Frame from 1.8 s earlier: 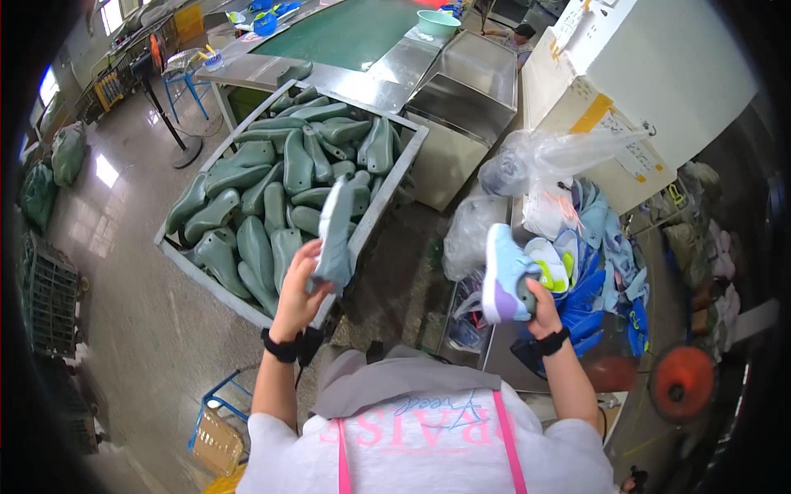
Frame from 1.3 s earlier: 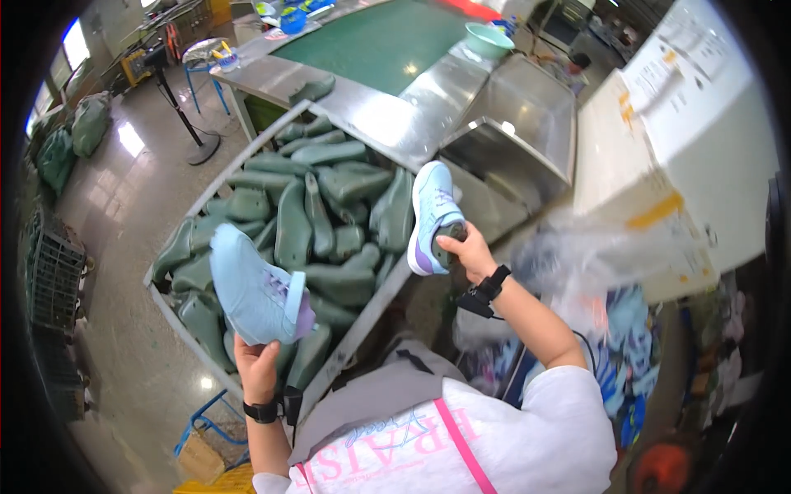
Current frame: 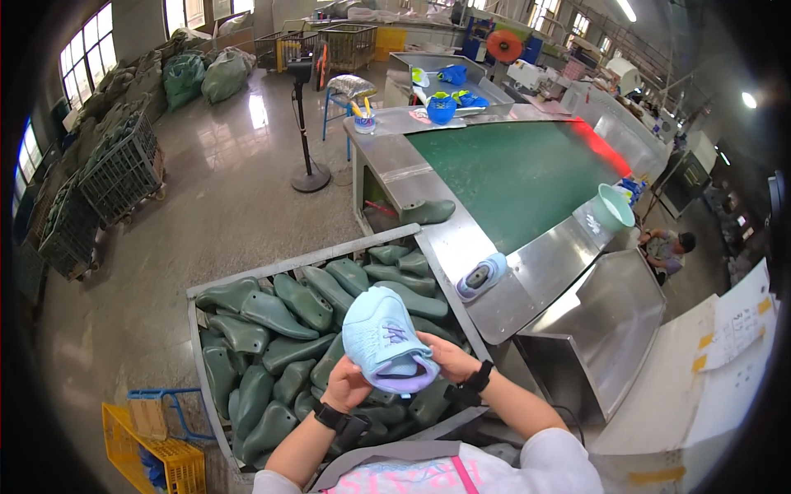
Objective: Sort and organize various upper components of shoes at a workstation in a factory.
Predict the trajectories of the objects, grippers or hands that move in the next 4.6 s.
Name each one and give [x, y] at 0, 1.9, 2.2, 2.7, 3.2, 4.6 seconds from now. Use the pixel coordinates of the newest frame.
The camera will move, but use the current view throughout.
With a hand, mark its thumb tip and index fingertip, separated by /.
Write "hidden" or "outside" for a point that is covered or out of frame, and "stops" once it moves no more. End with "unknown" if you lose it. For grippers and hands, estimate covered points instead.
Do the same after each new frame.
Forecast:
light blue shoe upper with purple lining: [386, 340] [457, 250] [457, 250] [457, 250] hidden hidden
left hand: [358, 366]/[372, 337] [388, 443]/[402, 444] [412, 493]/[433, 489] outside outside outside
right hand: [428, 346]/[417, 329] [456, 467]/[454, 458] outside outside outside outside

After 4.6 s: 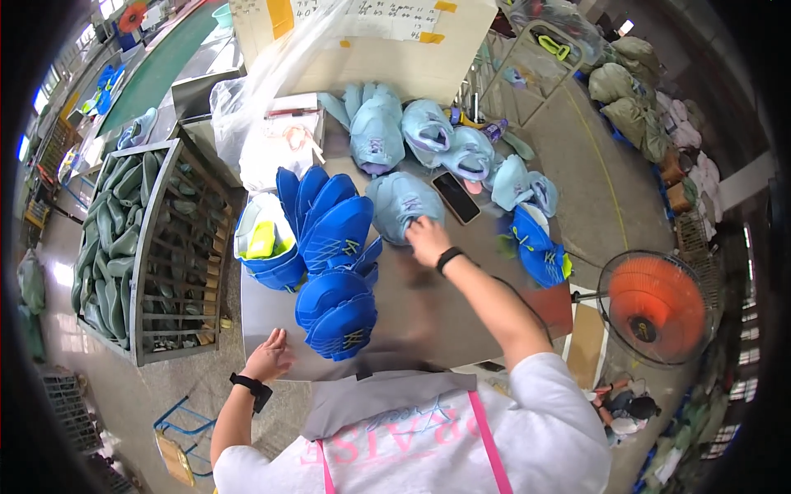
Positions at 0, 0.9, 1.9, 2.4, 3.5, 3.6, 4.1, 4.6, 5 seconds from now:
small stack of light blue shoe uppers: [403, 205] [413, 201] [486, 271] [457, 261] [425, 246] [423, 243] [442, 278] [441, 287] [442, 289]
light blue shoe upper with purple lining: [468, 153] [468, 153] [468, 153] [468, 153] [467, 153] [468, 154] [479, 152] [497, 143] [458, 173]
left hand: [289, 368]/[287, 347] [311, 354]/[304, 335] [405, 285]/[414, 267] [410, 298]/[417, 270] [414, 274]/[412, 263] [411, 278]/[405, 263] [424, 286]/[425, 282] [418, 286]/[407, 258] [435, 269]/[435, 233]
right hand: [412, 240]/[411, 235] [412, 220]/[413, 219] [519, 330]/[514, 304] [465, 324]/[479, 293] [456, 193]/[456, 185] [455, 193]/[455, 187] [475, 185]/[475, 179] [499, 192]/[499, 189] [503, 232]/[495, 227]

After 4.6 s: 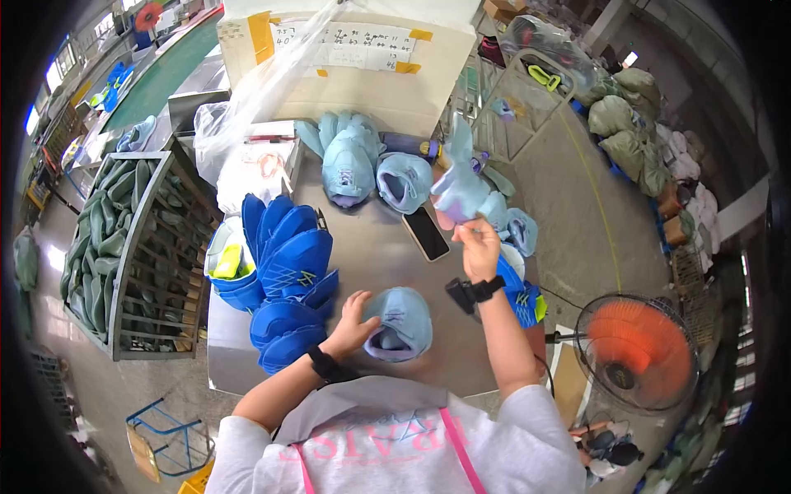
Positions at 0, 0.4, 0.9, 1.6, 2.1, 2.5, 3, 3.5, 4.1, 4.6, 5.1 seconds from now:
light blue shoe upper with purple lining: [461, 179] [400, 212] [292, 226] [303, 234] [310, 271] [304, 303] [271, 292] [191, 276] [216, 293] [208, 373] [203, 416]
light blue shoe upper with purple lining: [404, 180] [404, 179] [403, 178] [432, 201] [334, 261] [319, 286] [300, 277] [207, 265] [230, 279] [215, 351] [207, 391]
left hand: [374, 320]/[366, 291] [376, 307]/[371, 273] [316, 288]/[306, 267] [323, 294]/[304, 265] [332, 306]/[320, 273] [314, 332]/[320, 297] [309, 345]/[306, 315] [247, 315]/[235, 302] [260, 332]/[242, 313] [246, 389]/[229, 371] [243, 425]/[227, 406]
right hand: [461, 231]/[462, 228] [457, 274]/[448, 268] [400, 228]/[393, 209] [479, 240]/[466, 234] [395, 314]/[398, 313] [374, 338]/[380, 333] [356, 358]/[357, 355] [404, 330]/[427, 300] [392, 328]/[411, 299] [393, 358]/[393, 348] [423, 338]/[439, 322]

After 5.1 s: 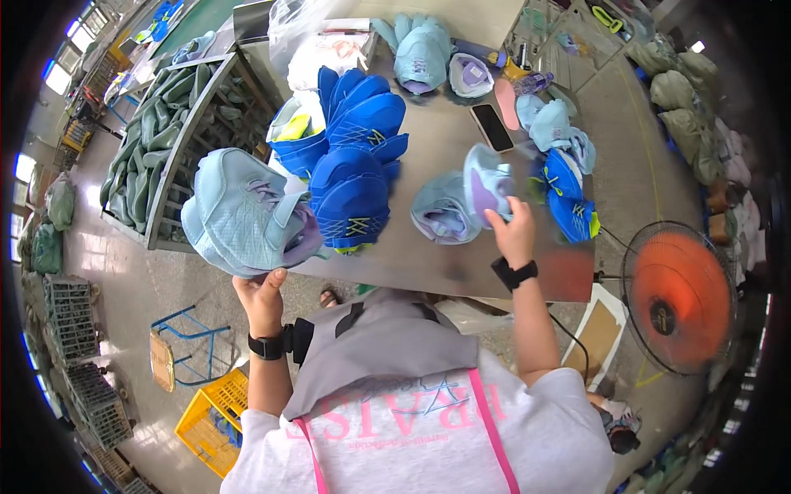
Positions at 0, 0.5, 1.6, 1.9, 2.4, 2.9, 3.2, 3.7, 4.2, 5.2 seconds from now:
small stack of light blue shoe uppers: [467, 198] [447, 199] [470, 223] [510, 245] [470, 149] [222, 43] [203, 40] [224, 37] stops
light blue shoe upper with purple lining: [245, 219] [168, 257] [138, 274] [136, 210] [171, 128] [151, 102] [146, 108] [145, 94] [171, 68] [189, 56]
light blue shoe upper with purple lining: [256, 209] [174, 249] [140, 264] [140, 200] [176, 120] [154, 95] [149, 101] [148, 87] [175, 61] [187, 52]
left hand: [284, 269]/[269, 249] [184, 304]/[179, 283] [151, 296]/[149, 286] [138, 229]/[141, 220] [162, 135]/[167, 129] [143, 99]/[147, 97] [138, 107]/[141, 108] [147, 85]/[146, 90] [166, 60]/[167, 60] [167, 92]/[171, 92]
right hand: [489, 211]/[505, 199] [445, 242]/[450, 222] [461, 229]/[468, 230] [489, 253]/[504, 262] [412, 170]/[453, 186] [222, 59]/[224, 42] [201, 45]/[208, 33] [220, 48]/[228, 40] [177, 64]/[177, 50] [190, 58]/[191, 56]

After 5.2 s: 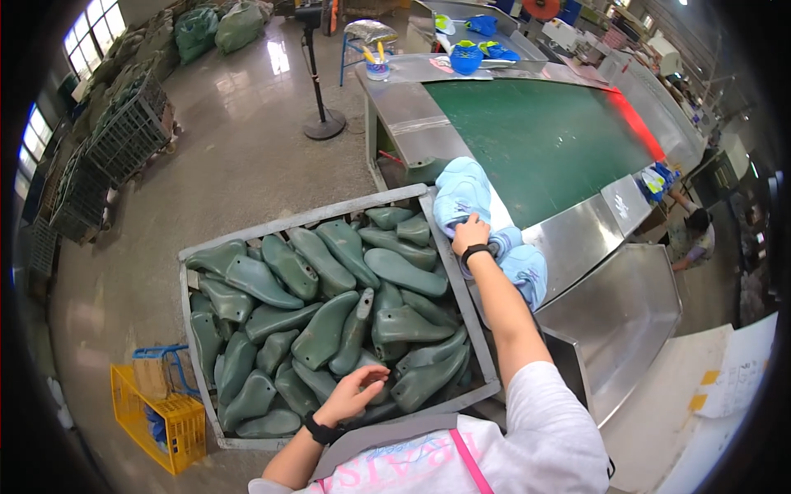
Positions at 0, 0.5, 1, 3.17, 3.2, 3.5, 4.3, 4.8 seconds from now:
light blue shoe upper with purple lining: [461, 201] [466, 208] [473, 238] stops
light blue shoe upper with purple lining: [465, 191] [465, 198] [478, 242] stops
left hand: [383, 384]/[388, 372] [381, 420]/[390, 405] [357, 483]/[364, 488] outside outside outside outside outside
right hand: [460, 233]/[463, 227] [451, 265]/[456, 245] [350, 443]/[357, 433] [255, 473]/[260, 472] [250, 468]/[255, 467] outside outside outside

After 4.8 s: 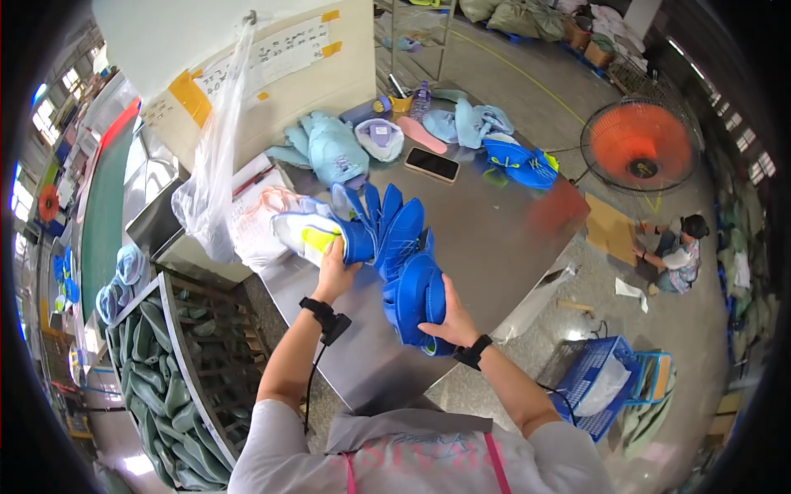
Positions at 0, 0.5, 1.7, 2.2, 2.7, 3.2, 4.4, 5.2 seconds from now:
royal blue uppers with white lining and lime tongue: [324, 237] [417, 224] [423, 204] [433, 176] [419, 168] [427, 162] stops
large stack of royal blue shoe uppers: [405, 262] [485, 244] [491, 226] [509, 182] [496, 179] stops
light blue shoe upper with purple lining: [494, 121] [494, 121] [494, 121] [494, 121] [494, 121] hidden [494, 117] [499, 89]
left hand: [356, 261]/[343, 237] [442, 256]/[436, 232] [456, 226]/[444, 223] [474, 187]/[453, 199] [449, 195]/[438, 185] [423, 218]/[416, 194] [378, 301]/[350, 270] [370, 304]/[343, 268]
right hand: [422, 327]/[448, 275] [499, 311]/[526, 266] [512, 294]/[524, 255] [542, 232]/[547, 193] [534, 213]/[539, 184] [513, 198]/[511, 174] [495, 139]/[497, 128] [532, 100]/[513, 97]

